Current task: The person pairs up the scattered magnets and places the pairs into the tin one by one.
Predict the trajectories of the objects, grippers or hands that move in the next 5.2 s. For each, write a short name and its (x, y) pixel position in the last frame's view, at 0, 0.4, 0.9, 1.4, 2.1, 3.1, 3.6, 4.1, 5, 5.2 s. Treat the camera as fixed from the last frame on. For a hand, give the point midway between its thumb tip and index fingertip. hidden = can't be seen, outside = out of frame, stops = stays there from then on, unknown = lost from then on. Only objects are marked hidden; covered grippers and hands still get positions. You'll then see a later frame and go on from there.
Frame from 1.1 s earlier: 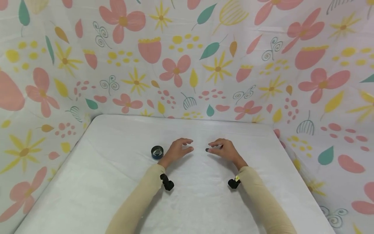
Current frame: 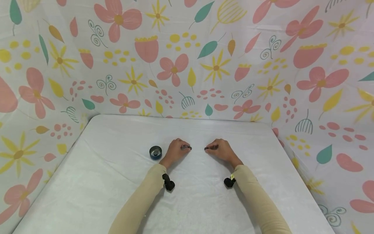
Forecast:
small black magnet: (190, 148) (191, 148) (193, 149) (196, 150) (197, 149) hidden hidden (196, 149) (199, 147) (199, 148)
small black magnet: (206, 148) (205, 148) (203, 149) (202, 149) (200, 149) hidden hidden (198, 149) (200, 147) (200, 147)
left hand: (196, 147) (197, 148) (200, 149) (203, 150) (204, 149) (164, 149) stops
right hand: (212, 150) (211, 150) (209, 149) (208, 150) (206, 150) (199, 146) (201, 148) (202, 150) (206, 148) (206, 149)

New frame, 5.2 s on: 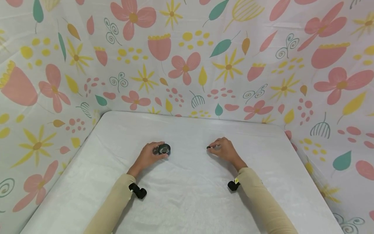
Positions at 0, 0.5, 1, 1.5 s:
small black magnet: (207, 148) (205, 146) (190, 145) (172, 144)
small black magnet: (209, 147) (206, 145) (192, 144) (174, 143)
right hand: (215, 149) (211, 147) (197, 145) (178, 145)

